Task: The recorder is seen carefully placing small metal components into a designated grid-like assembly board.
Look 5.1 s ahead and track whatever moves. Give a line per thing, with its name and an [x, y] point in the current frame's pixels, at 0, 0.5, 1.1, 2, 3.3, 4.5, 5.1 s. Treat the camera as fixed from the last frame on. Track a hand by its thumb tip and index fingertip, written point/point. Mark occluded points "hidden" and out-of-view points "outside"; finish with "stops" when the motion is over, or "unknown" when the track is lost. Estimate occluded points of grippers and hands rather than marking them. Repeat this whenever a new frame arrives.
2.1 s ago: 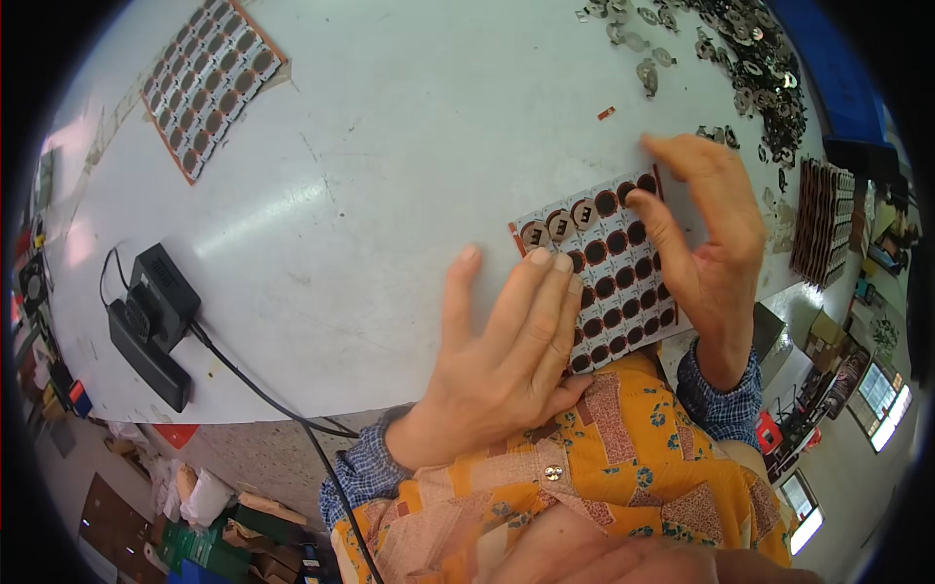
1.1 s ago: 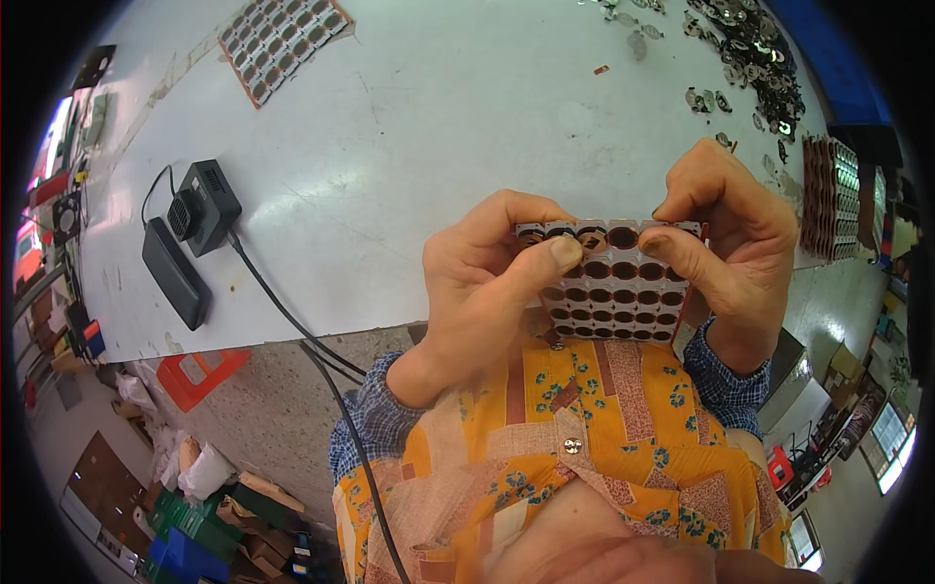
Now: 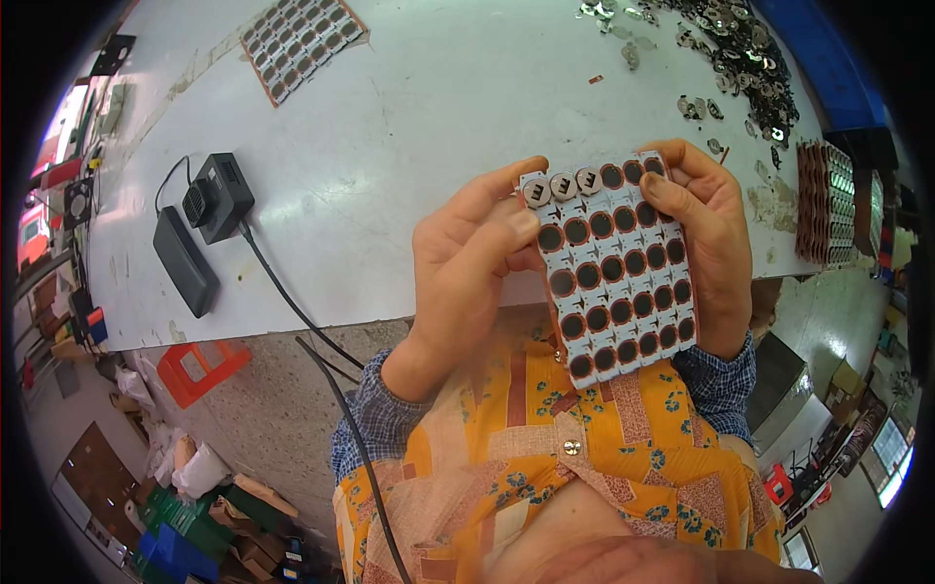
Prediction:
grid circuit board with dark round pads: [612, 269] [607, 261] [598, 201] [598, 201] [594, 204] [588, 196] [588, 196]
small round metal clip: hidden hidden [706, 146] [658, 187] [630, 151] [576, 143] [568, 141]
left hand: [516, 207]/[533, 161] [532, 215]/[494, 143] [608, 578]/outside [583, 578]/outside [577, 264]/[586, 197] [595, 313]/[585, 204] [599, 310]/[583, 201]
right hand: [641, 177]/[630, 163] [635, 157]/[622, 124] [711, 148]/[713, 134] [678, 190]/[677, 169] [636, 157]/[628, 139] [597, 153]/[584, 132] [687, 123]/[680, 103]

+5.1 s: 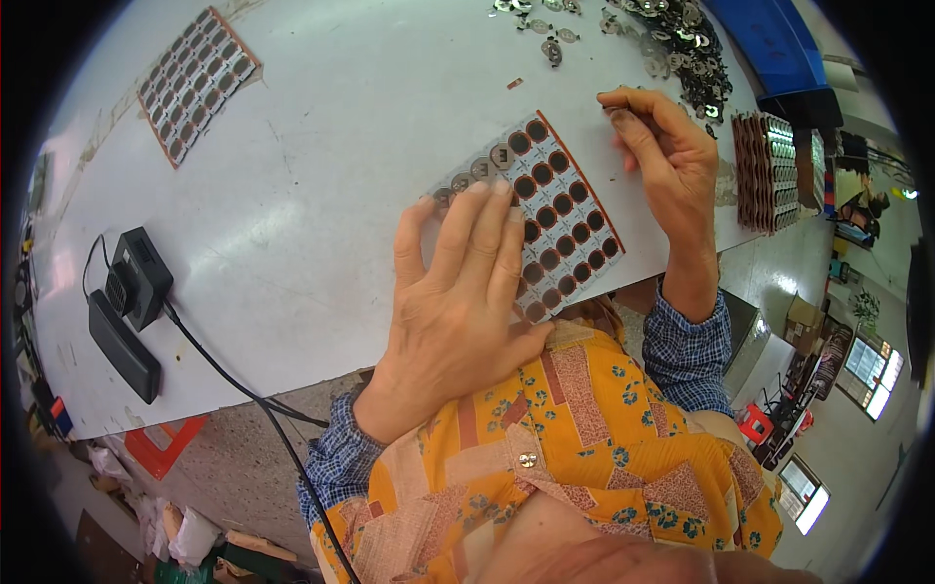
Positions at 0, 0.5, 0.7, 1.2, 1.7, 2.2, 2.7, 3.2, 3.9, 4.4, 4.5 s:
small round metal clip: [614, 111] [524, 142] [520, 145] stops
small round metal clip: hidden hidden hidden [553, 54] [556, 49] [593, 104] [580, 122] [578, 141] [539, 132] stops
right hand: [616, 114]/[606, 94] [539, 144]/[527, 124] [542, 137]/[525, 122] [541, 143]/[530, 132] [565, 59]/[557, 31] [599, 104]/[595, 84] [579, 121]/[569, 96] [596, 135]/[589, 125] [551, 120]/[531, 118] [557, 137]/[550, 117] [559, 134]/[550, 119]

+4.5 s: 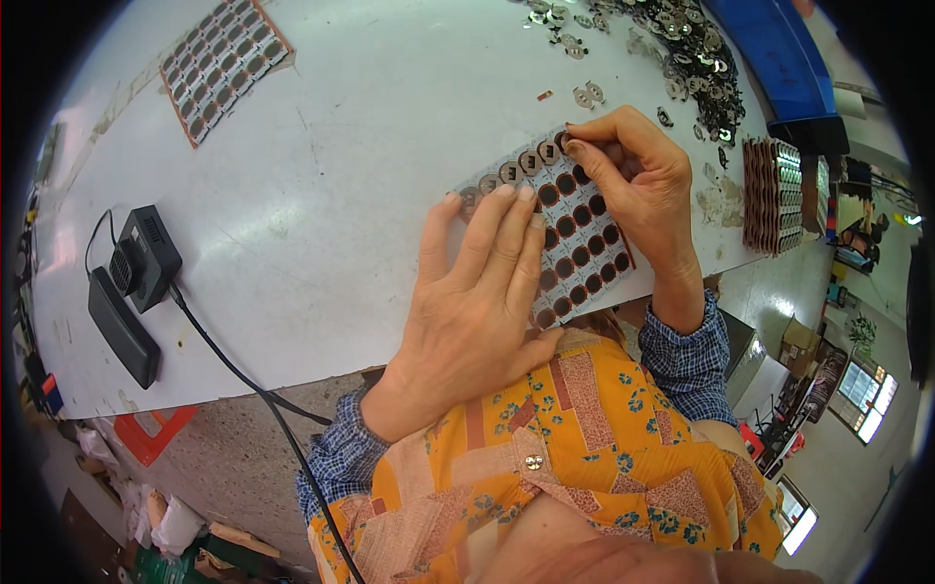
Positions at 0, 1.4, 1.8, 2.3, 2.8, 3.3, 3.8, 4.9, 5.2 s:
small round metal clip: [589, 96] [554, 187] [510, 206] [498, 217] [490, 221] stops
small round metal clip: hidden [594, 93] [594, 93] [594, 93] [594, 93] [596, 87] [589, 88] [507, 207] [509, 206]
left hand: [549, 330]/[535, 222] [537, 325]/[546, 271] [540, 322]/[544, 277] [540, 320]/[545, 284] [541, 322]/[546, 281] [540, 325]/[546, 271] [540, 322]/[547, 269] [540, 321]/[544, 281] [540, 322]/[542, 274]
right hand: [579, 148]/[571, 132] [567, 189]/[547, 184] [526, 201]/[513, 187] [521, 210]/[504, 195] [525, 213]/[501, 200] [613, 94]/[599, 75] [590, 85]/[607, 87] [530, 197]/[519, 187] [538, 206]/[522, 189]

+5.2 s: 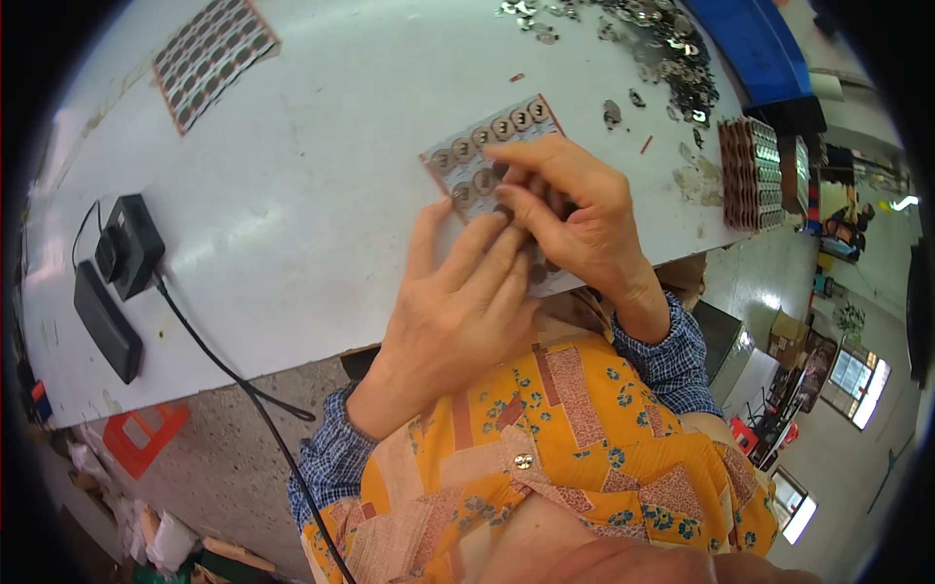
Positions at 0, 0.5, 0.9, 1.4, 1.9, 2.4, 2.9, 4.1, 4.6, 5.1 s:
small round metal clip: [612, 114] [611, 113] [600, 130] [521, 222] [491, 268] [439, 265] [410, 233] [510, 168] stops
small round metal clip: hidden hidden hidden [522, 221] [489, 263] [437, 264] [405, 276] [402, 222] stops
left hand: [522, 304]/[522, 252] [520, 304]/[524, 249] [523, 305]/[524, 250] [523, 248]/[512, 225] [472, 278]/[474, 272] [427, 271]/[428, 259] [401, 287]/[387, 278] [516, 307]/[510, 249] [515, 307]/[510, 250] [515, 297]/[514, 256]
right hand: [515, 187]/[499, 169] [614, 117]/[618, 103] [603, 130]/[600, 105] [535, 231]/[519, 192] [502, 248]/[489, 255] [458, 257]/[451, 247] [421, 223]/[416, 215] [528, 163]/[511, 154] [526, 163]/[512, 155] [442, 203]/[427, 180]

